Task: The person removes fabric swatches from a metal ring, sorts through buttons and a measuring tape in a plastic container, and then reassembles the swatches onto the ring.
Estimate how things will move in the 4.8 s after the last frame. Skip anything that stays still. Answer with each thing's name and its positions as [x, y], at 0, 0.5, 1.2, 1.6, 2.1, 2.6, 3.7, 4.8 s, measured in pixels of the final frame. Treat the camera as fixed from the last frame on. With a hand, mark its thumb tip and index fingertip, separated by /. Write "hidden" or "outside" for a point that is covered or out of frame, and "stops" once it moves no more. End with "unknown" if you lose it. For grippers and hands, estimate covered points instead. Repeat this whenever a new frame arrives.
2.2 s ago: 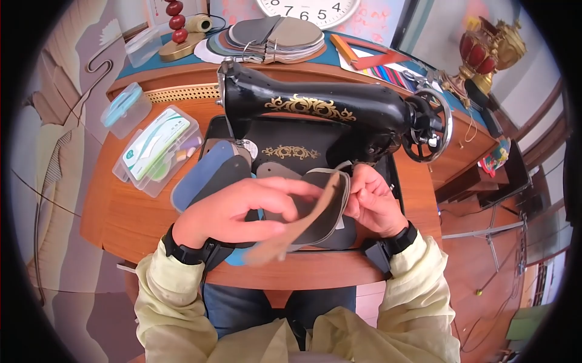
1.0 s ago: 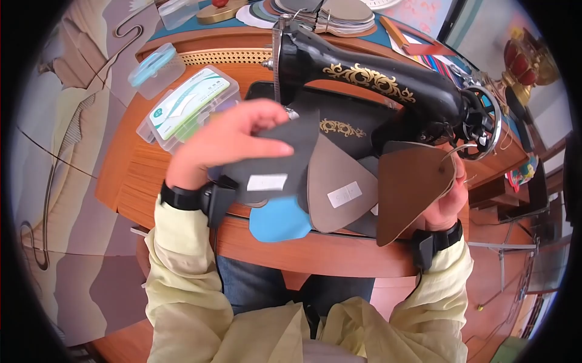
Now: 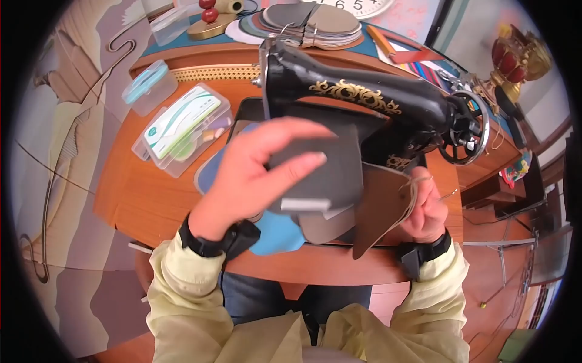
bunch of swatches on a metal ring: [384, 204] [355, 229] [367, 233] [386, 221] [376, 211] [376, 210] [370, 209] hidden
charcoal swatch with white label: [323, 171] [353, 194] [353, 203] [371, 187] [369, 203] [375, 206] [370, 202] hidden
dark blue swatch: [209, 172] [209, 172] [209, 172] [209, 172] [209, 172] [257, 170] [261, 174] [259, 126]
left hand: [309, 161]/[317, 134] [334, 203]/[360, 185] [328, 211]/[360, 197] [350, 220]/[373, 196] [253, 164]/[242, 137] [252, 165]/[237, 137] [253, 151]/[249, 130] [228, 92]/[227, 92]
right hand: [428, 206]/[422, 198] [387, 223]/[380, 228] [400, 212]/[390, 218] [418, 200]/[409, 197] [423, 199]/[412, 197] [426, 198]/[414, 197] [417, 199]/[406, 198] unknown

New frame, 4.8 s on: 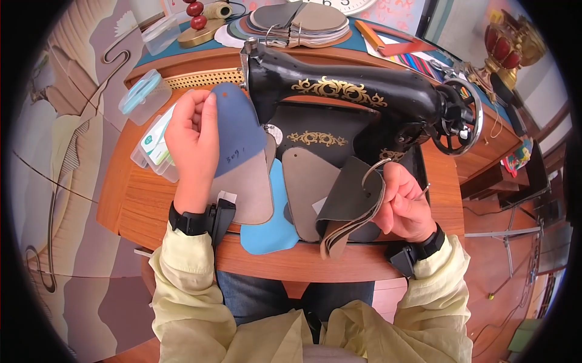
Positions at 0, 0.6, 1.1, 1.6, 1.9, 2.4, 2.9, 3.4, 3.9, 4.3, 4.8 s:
bunch of swatches on a metal ring: hidden [354, 201] [359, 205] [358, 208] [364, 207] [365, 208] [369, 209] [362, 210] [351, 214] [359, 217] [365, 220]
charcoal swatch with white label: hidden [349, 190] [351, 195] [348, 199] [353, 201] [353, 203] hidden hidden hidden hidden hidden
dark blue swatch: [234, 130] [381, 136] [432, 138] [417, 145] [431, 143] [432, 152] [403, 180] [404, 187] [417, 200] [443, 229] [471, 244]
light taupe swatch with small label: [244, 189] [244, 189] [244, 189] [244, 189] [244, 189] [244, 189] [244, 189] [244, 189] [244, 189] [244, 189] [255, 184]
left hand: [213, 98]/[213, 98] [312, 143]/[315, 136] [354, 150]/[360, 142] [343, 159]/[354, 152] [346, 161]/[364, 150] [336, 169]/[372, 161] [349, 194]/[363, 181] [358, 185]/[353, 175] [347, 180]/[341, 168] [253, 180]/[227, 151] [255, 182]/[231, 147]

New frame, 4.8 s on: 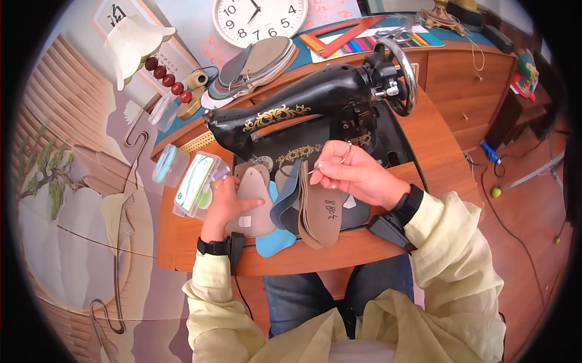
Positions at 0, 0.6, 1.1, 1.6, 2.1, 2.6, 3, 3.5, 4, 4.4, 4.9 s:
bunch of swatches on a metal ring: [311, 205] [309, 205] [307, 203] [302, 200] [304, 201] [310, 187] [310, 187] [307, 189] [299, 198] [309, 198] [302, 202]
dark blue swatch: [287, 197] [287, 194] [287, 191] [287, 192] [285, 193] [301, 208] [301, 209] [297, 210] [283, 212] hidden hidden
light taupe swatch with small label: [252, 203] [242, 195] [244, 153] [236, 150] [235, 157] [273, 174] [272, 175] [268, 175] [257, 182] hidden hidden
taupe swatch: hidden [251, 204] [251, 204] [251, 204] [251, 204] [251, 204] [251, 204] [267, 184] [281, 163] [290, 176] [282, 198]
left hand: [260, 203]/[237, 183] [241, 184]/[236, 169] [289, 158]/[292, 144] [281, 160]/[290, 148] [285, 177]/[296, 162] [259, 180]/[251, 174] [259, 187]/[245, 174] [258, 171]/[257, 163] [274, 172]/[283, 154] [290, 189]/[298, 160] [287, 178]/[297, 164]
right hand: [326, 164]/[323, 166] [327, 163]/[325, 164] [329, 160]/[318, 162] [329, 157]/[324, 163] [327, 156]/[323, 161] [341, 148]/[335, 153] [339, 149]/[334, 153] [336, 155]/[329, 160] [327, 170]/[323, 177] [331, 159]/[323, 159] [324, 169]/[322, 164]

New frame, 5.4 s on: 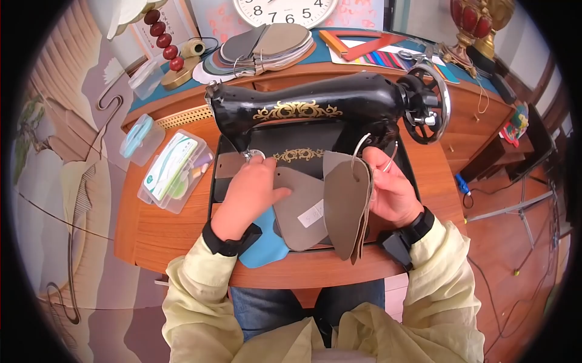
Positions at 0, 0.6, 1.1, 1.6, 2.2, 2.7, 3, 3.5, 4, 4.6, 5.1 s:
bunch of swatches on a metal ring: [348, 205] [349, 203] [346, 202] [340, 215] [364, 187] [360, 189] [371, 176] [372, 180] [346, 199] [331, 219] [342, 197]
taupe swatch: [345, 207] [346, 206] [342, 200] [329, 219] hidden hidden hidden hidden hidden hidden hidden
taupe swatch with white label: [302, 209] [301, 208] [294, 154] [315, 184] [360, 189] [355, 190] [368, 177] [368, 180] [341, 198] [320, 218] hidden
dark gray swatch: [353, 230] [353, 230] [353, 230] [353, 230] [353, 230] [313, 220] [318, 204] [295, 179] [288, 170] [302, 175] [322, 191]
left hand: [284, 192]/[272, 167] [286, 191]/[277, 174] [277, 152]/[280, 140] [299, 187]/[324, 164] [296, 184]/[293, 167] [304, 215]/[300, 194] [299, 201]/[293, 187] [292, 170]/[283, 130] [279, 162]/[273, 134] [288, 184]/[292, 169] [287, 175]/[280, 159]
right hand: [377, 171]/[375, 172] [377, 166]/[374, 167] [370, 175]/[364, 175] [361, 181]/[355, 181] [402, 152]/[394, 149] [393, 156]/[400, 150] [413, 140]/[403, 135] [412, 148]/[401, 141] [375, 173]/[367, 174] [351, 184]/[345, 185] [371, 163]/[366, 163]

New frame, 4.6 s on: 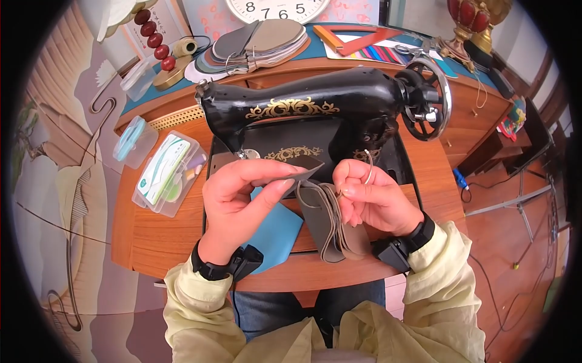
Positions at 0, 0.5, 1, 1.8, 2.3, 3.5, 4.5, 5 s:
bunch of swatches on a metal ring: [330, 222] [341, 199] [336, 198] [325, 217] [325, 220] [335, 205] [319, 228] [323, 211]
dark gray swatch: [298, 178] [319, 193] [323, 193] [313, 208] [309, 219] [325, 218] hidden hidden
light blue swatch: [273, 232] [273, 232] [273, 232] [281, 167] [307, 178] [305, 182] [298, 212] [306, 201]
left hand: [284, 187]/[288, 171] [282, 176]/[275, 160] [259, 211]/[251, 183] [260, 157]/[260, 145] [289, 191]/[300, 177] [290, 190]/[295, 166] [299, 191]/[309, 170] [315, 170]/[319, 164]
right hand: [350, 185]/[344, 186] [371, 162]/[366, 162] [373, 162]/[367, 159] [360, 190]/[352, 191] [355, 183]/[349, 187] [373, 165]/[365, 162] [352, 179]/[345, 179] [371, 164]/[352, 159]

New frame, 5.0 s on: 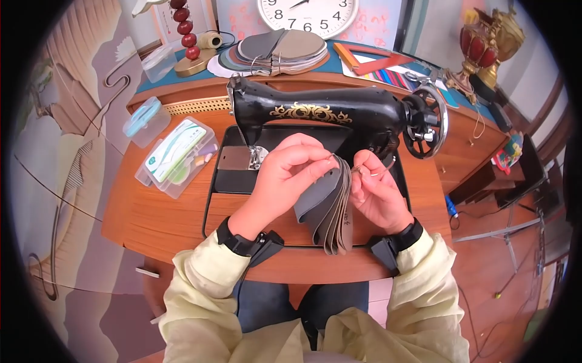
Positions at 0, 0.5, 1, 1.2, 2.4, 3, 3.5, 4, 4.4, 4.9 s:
bunch of swatches on a metal ring: [329, 204] [315, 221] [315, 224] [311, 224] [317, 217] [322, 203] [313, 167] [305, 203] [292, 183] [299, 173]
light blue swatch: [316, 193] [298, 210] [297, 211] [294, 212] [295, 200] hidden hidden hidden hidden hidden
clear plastic box with green-white label: [179, 155] [179, 155] [179, 155] [179, 155] [179, 155] [179, 155] [179, 155] [184, 151] [183, 154] [207, 188]
left hand: [327, 167]/[331, 163] [316, 173]/[326, 181] [323, 182]/[327, 193] [321, 178]/[326, 189] [301, 182]/[305, 197] [304, 166]/[316, 166] [188, 180]/[178, 137] [182, 182]/[170, 138] [180, 183]/[171, 139] [186, 226]/[186, 165]
right hand: [375, 168]/[359, 162] [377, 159]/[356, 186] [357, 172]/[352, 206] [353, 178]/[354, 212] [320, 234]/[314, 188] [336, 205]/[342, 185] [330, 184]/[336, 171] [312, 174]/[318, 164] [300, 212]/[308, 171] [290, 221]/[287, 154]

